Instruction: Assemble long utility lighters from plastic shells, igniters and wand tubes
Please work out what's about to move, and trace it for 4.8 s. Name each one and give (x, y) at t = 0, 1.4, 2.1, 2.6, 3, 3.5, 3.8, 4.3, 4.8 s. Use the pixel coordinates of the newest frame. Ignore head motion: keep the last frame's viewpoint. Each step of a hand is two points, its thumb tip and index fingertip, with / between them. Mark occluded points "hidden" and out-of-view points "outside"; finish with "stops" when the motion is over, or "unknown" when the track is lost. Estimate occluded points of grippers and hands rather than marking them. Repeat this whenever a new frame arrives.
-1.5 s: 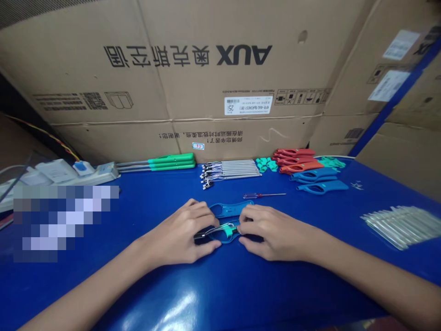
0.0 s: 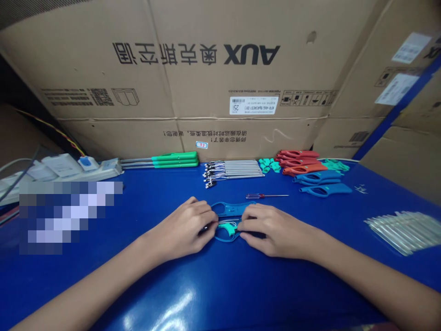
blue lighter shell with green trigger and metal wand: (227, 229) (228, 227) (228, 227) (227, 233) (230, 241) stops
left hand: (216, 224)/(216, 229) (204, 227)/(203, 236) (208, 229)/(206, 236) (211, 231)/(211, 233) (214, 239)/(220, 237) (217, 240)/(225, 242) stops
right hand: (242, 235)/(236, 235) (246, 232)/(240, 225) (246, 234)/(239, 224) (242, 236)/(237, 229) (243, 239)/(241, 246) (243, 231)/(240, 235) (246, 231)/(237, 238) (247, 247)/(242, 248) (245, 247)/(240, 244)

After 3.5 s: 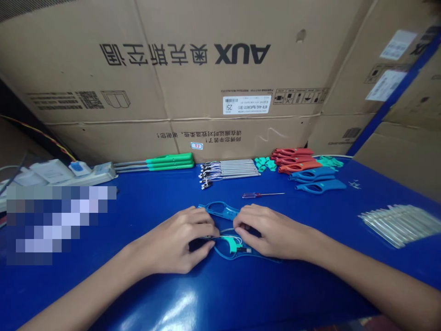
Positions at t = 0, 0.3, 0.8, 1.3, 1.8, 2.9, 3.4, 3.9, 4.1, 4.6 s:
blue lighter shell with green trigger and metal wand: (229, 244) (229, 244) (228, 242) (228, 241) (227, 240) (214, 237) (219, 239) (218, 239) stops
clear plastic lighter fuel tank: hidden hidden hidden hidden hidden hidden (384, 227) (346, 209) (303, 193) (249, 193)
left hand: (213, 242)/(221, 243) (213, 242)/(222, 243) (214, 247)/(222, 244) (213, 245)/(220, 242) (210, 243)/(212, 239) (204, 246)/(205, 234) (217, 247)/(220, 236) (217, 248)/(220, 235) (215, 249)/(217, 238) (214, 252)/(215, 239)
right hand: (239, 231)/(236, 235) (242, 231)/(233, 239) (243, 247)/(238, 248) (241, 247)/(236, 245) (241, 234)/(232, 238) (264, 196)/(255, 196) (378, 215)/(383, 223) (336, 203)/(338, 209) (302, 189)/(300, 191) (248, 189)/(246, 187)

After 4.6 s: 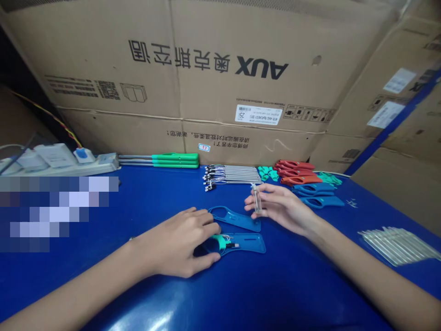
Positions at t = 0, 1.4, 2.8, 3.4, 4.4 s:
clear plastic lighter fuel tank: (257, 200) (266, 208) (258, 224) (256, 231) (251, 234)
left hand: (217, 255)/(218, 242) (219, 252)/(220, 241) (223, 251)/(226, 239) (231, 267)/(237, 248) (232, 254)/(233, 240)
right hand: (257, 196)/(254, 193) (261, 192)/(257, 208) (252, 233)/(249, 224) (253, 237)/(247, 235) (246, 240)/(238, 236)

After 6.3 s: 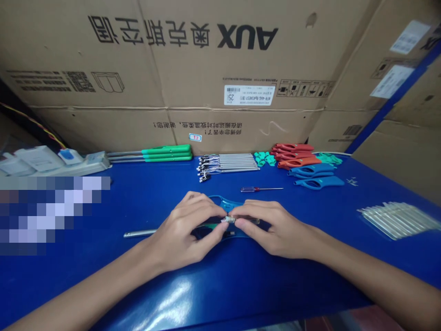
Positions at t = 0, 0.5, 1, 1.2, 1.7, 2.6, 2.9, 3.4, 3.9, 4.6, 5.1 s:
right hand: (237, 224)/(227, 222) (238, 223)/(227, 223) (236, 216)/(226, 223) (239, 225)/(225, 221) (242, 223)/(237, 210) (239, 224)/(233, 216) (239, 224)/(236, 217) stops

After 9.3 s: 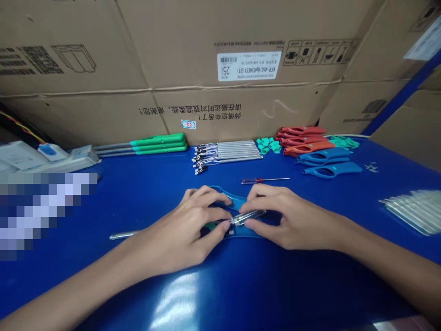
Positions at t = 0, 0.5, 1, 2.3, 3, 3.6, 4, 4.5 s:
clear plastic lighter fuel tank: (248, 216) (245, 219) (245, 219) (241, 223) (243, 223) (247, 221) (247, 220) (245, 223)
left hand: (230, 224)/(235, 227) (225, 223)/(231, 226) (226, 222)/(229, 221) (227, 230)/(228, 227) (225, 226)/(232, 222) (227, 233)/(237, 223) (226, 233)/(236, 221) (227, 239)/(229, 227)

